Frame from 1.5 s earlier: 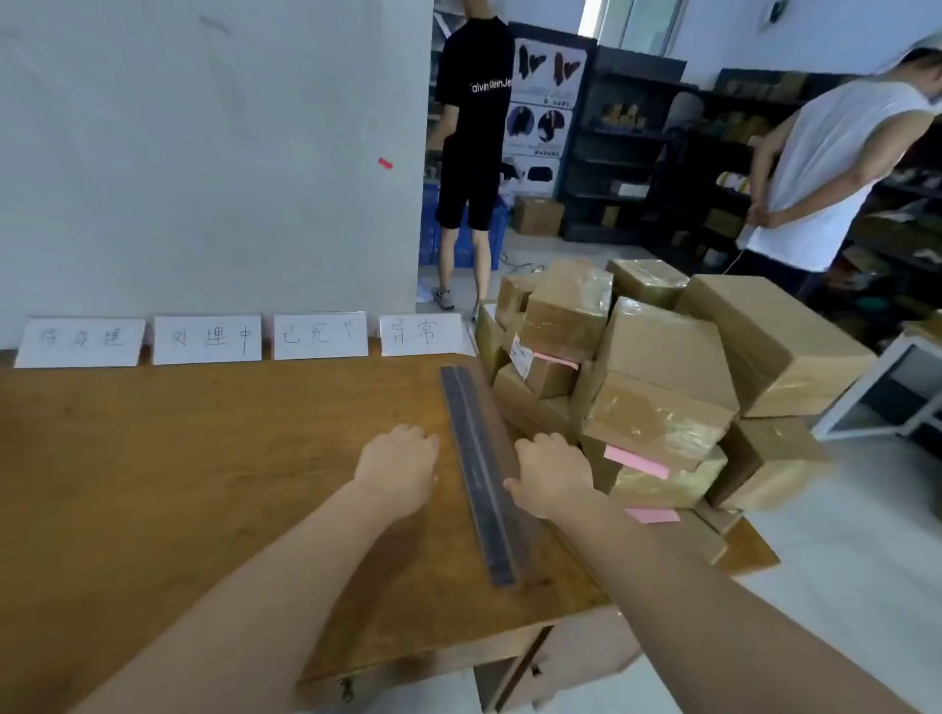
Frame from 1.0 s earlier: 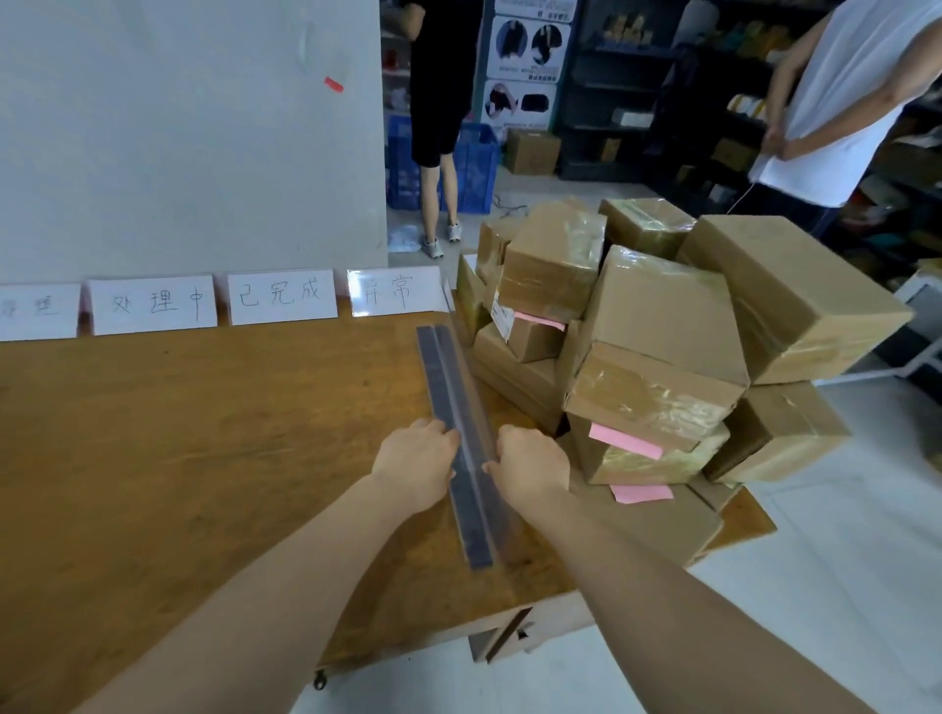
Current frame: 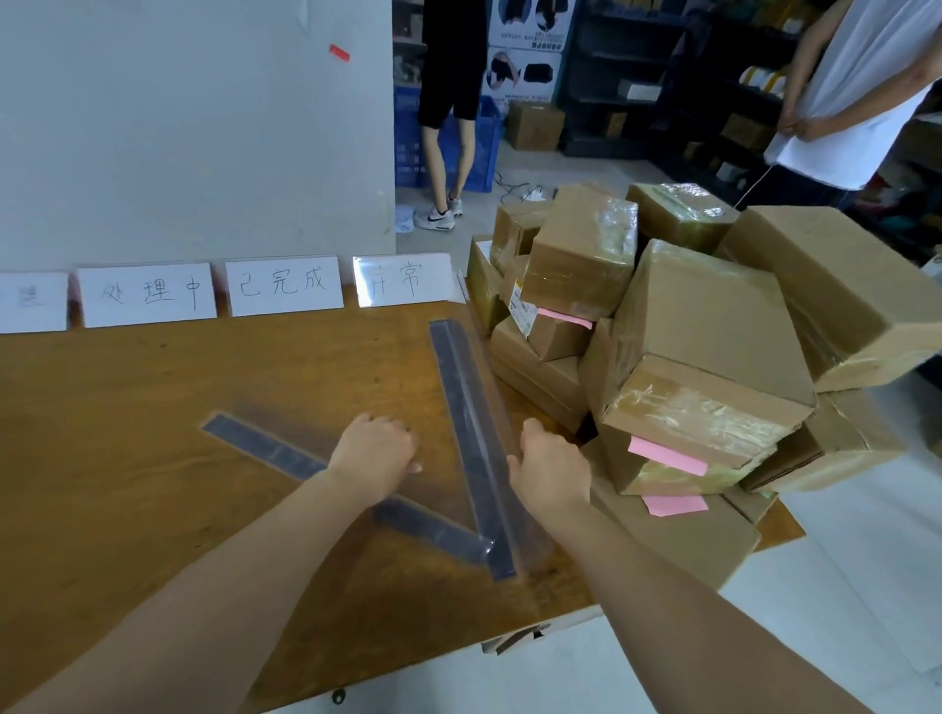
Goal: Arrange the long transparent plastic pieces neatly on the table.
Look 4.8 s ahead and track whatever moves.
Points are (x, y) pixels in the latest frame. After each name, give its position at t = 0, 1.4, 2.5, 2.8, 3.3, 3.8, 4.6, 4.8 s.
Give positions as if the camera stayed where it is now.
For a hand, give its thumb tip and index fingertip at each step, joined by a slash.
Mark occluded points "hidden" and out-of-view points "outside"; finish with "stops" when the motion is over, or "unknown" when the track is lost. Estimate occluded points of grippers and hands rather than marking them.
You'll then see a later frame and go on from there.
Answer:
transparent plastic divider with dark strip: (347, 478) outside hidden outside outside outside outside outside
transparent plastic divider with dark strip: (486, 446) (317, 496) outside outside outside outside outside outside
left hand: (417, 455)/(406, 446) outside outside outside outside outside outside outside
right hand: (509, 450)/(521, 441) (326, 493)/(338, 509) outside outside outside outside outside outside

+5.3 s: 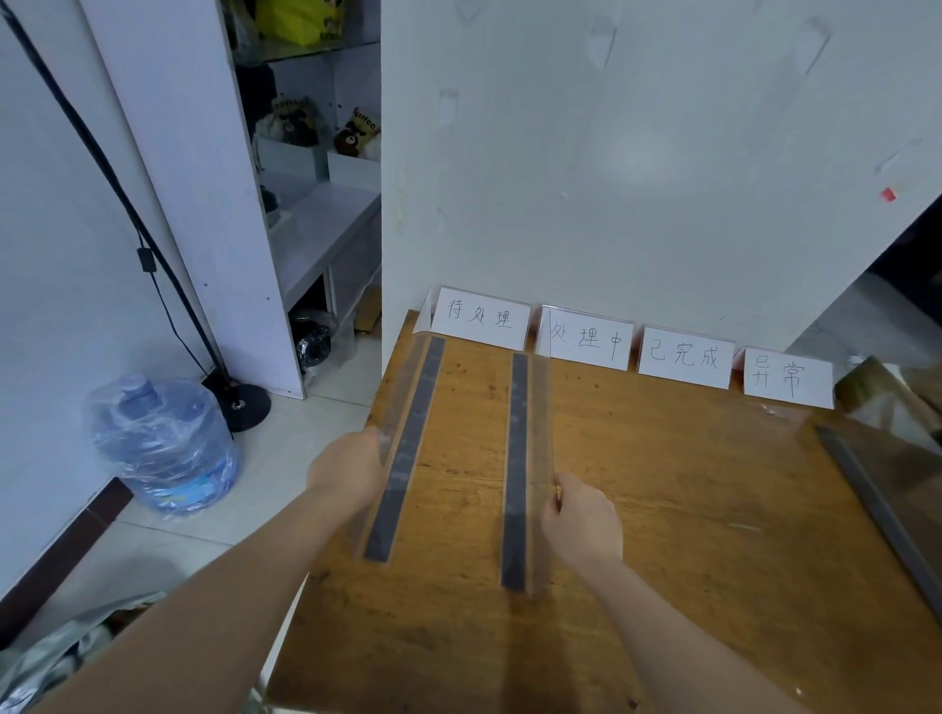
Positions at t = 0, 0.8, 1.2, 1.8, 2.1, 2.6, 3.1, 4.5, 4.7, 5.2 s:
transparent plastic divider with dark strip: (397, 443) (396, 442) (395, 442) (396, 441) (395, 441) (451, 443) stops
left hand: (376, 452)/(379, 451) (374, 455)/(370, 452) (369, 452)/(368, 461) (375, 455)/(370, 448) (374, 454)/(372, 443) (419, 435)/(422, 409) (567, 437)/(583, 408) outside outside outside
right hand: (552, 488)/(548, 492) (543, 487)/(547, 482) (549, 502)/(548, 496) (541, 498)/(551, 483) (536, 488)/(554, 466) (562, 467)/(579, 447) (701, 508)/(724, 482) outside outside outside

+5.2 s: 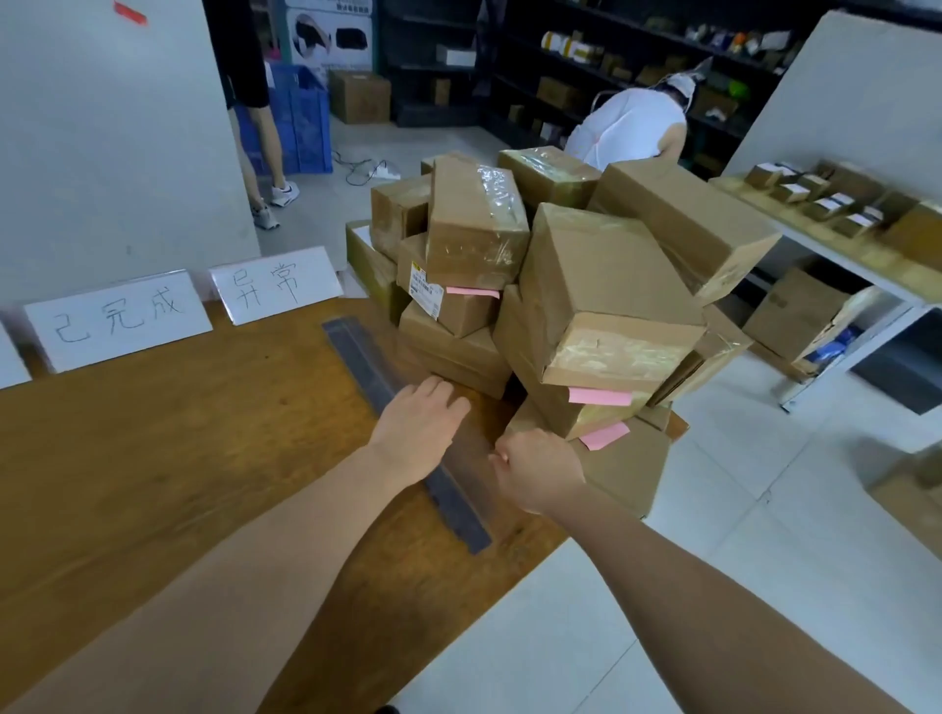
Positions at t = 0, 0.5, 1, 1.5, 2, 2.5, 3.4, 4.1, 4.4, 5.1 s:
transparent plastic divider with dark strip: (415, 434) (393, 467) (352, 506) (289, 568) (246, 657) (191, 695) outside outside (4, 596) (0, 586)
transparent plastic divider with dark strip: hidden (425, 422) (429, 432) (429, 434) (430, 465) (387, 493) (245, 540) (235, 495) (229, 492) (250, 481)
left hand: (452, 428)/(464, 395) (420, 436)/(426, 416) (399, 467)/(388, 462) (287, 515)/(284, 528) (196, 597)/(221, 553) outside outside outside outside outside
right hand: (491, 447)/(504, 468) (470, 469)/(493, 495) (473, 455)/(495, 439) (503, 449)/(504, 447) (469, 484)/(472, 483) (414, 514)/(421, 517) (297, 564)/(295, 549) (277, 508)/(292, 507) (280, 506)/(294, 516) (311, 494)/(319, 509)

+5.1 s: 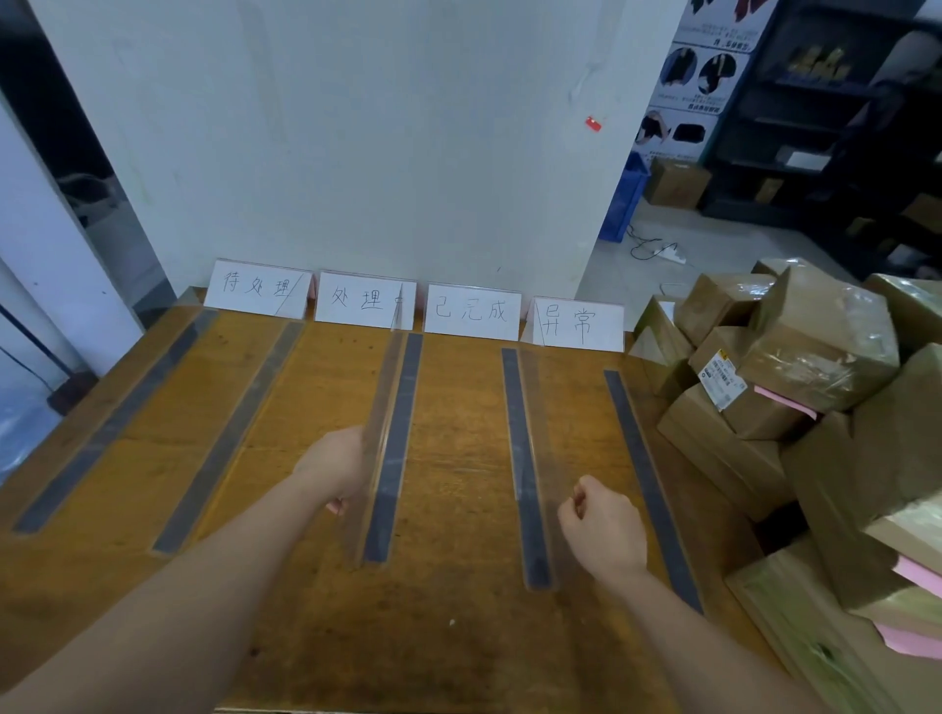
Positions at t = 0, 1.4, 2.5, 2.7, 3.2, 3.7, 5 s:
left hand: (342, 473)/(364, 436) (347, 467)/(372, 431) (347, 462)/(365, 430) (355, 461)/(361, 432) (359, 456)/(358, 435) (381, 441)/(386, 411) (600, 476)/(571, 452)
right hand: (569, 500)/(573, 516) (549, 490)/(550, 498) (563, 486)/(564, 495) (559, 486)/(567, 489) (560, 479)/(575, 466) (558, 471)/(577, 450) (725, 513)/(735, 510)

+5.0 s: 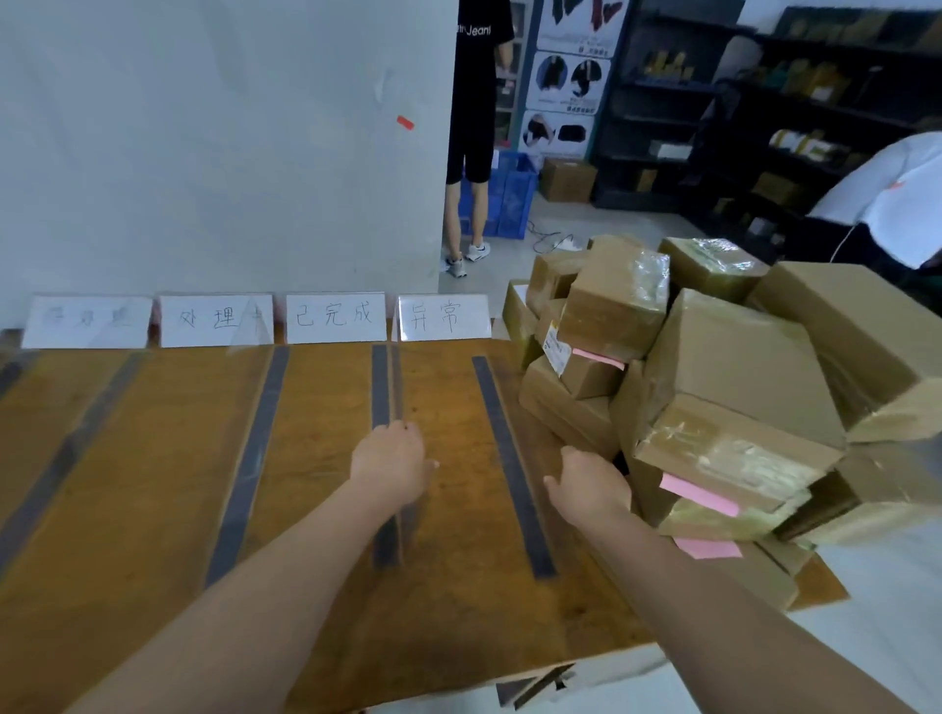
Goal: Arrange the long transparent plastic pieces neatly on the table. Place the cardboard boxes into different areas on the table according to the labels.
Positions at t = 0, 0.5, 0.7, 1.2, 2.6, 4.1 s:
transparent plastic divider with dark strip: (524, 461) (530, 456) (528, 449) (522, 441) (521, 437) (535, 471)
left hand: (433, 454)/(409, 437) (398, 466)/(400, 443) (407, 469)/(409, 450) (411, 463)/(408, 451) (399, 463)/(403, 449) (418, 395)/(429, 375)
right hand: (549, 468)/(562, 463) (568, 459)/(565, 465) (562, 452)/(560, 456) (553, 447)/(558, 452) (564, 450)/(562, 438) (527, 416)/(534, 381)

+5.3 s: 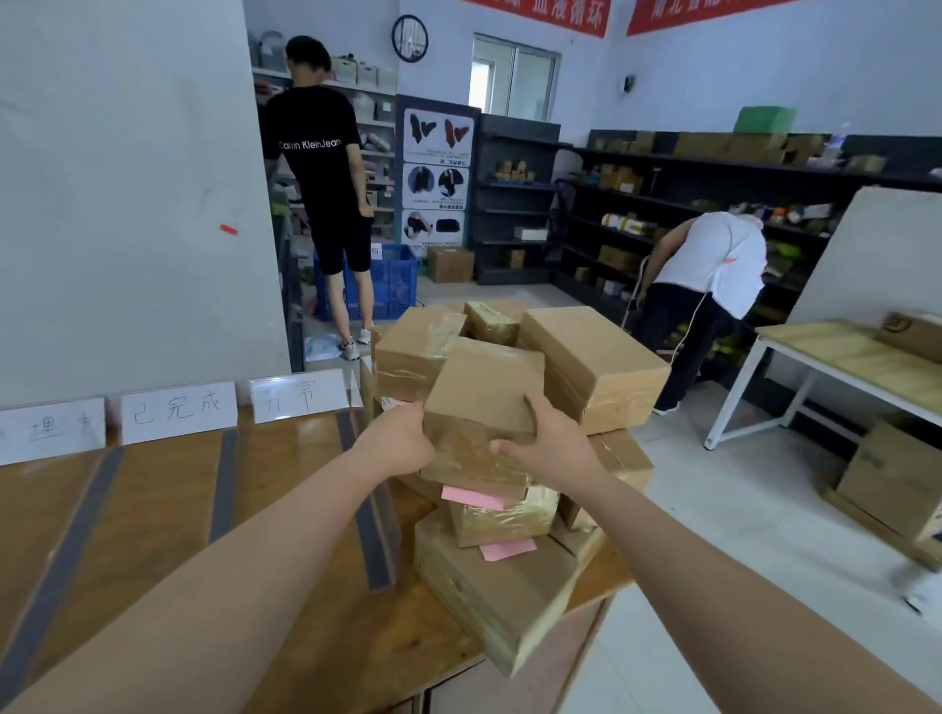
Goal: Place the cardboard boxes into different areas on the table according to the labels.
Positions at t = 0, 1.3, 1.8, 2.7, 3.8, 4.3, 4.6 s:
cardboard box with pink note and shipping label: (481, 415) (482, 399) (466, 394) (359, 412) outside outside outside
left hand: (432, 448)/(436, 426) (446, 412)/(448, 421) (425, 433)/(419, 405) (318, 463)/(282, 430) outside outside outside
right hand: (486, 441)/(524, 392) (549, 407)/(522, 404) (531, 377)/(525, 391) (419, 419)/(427, 398) outside outside outside

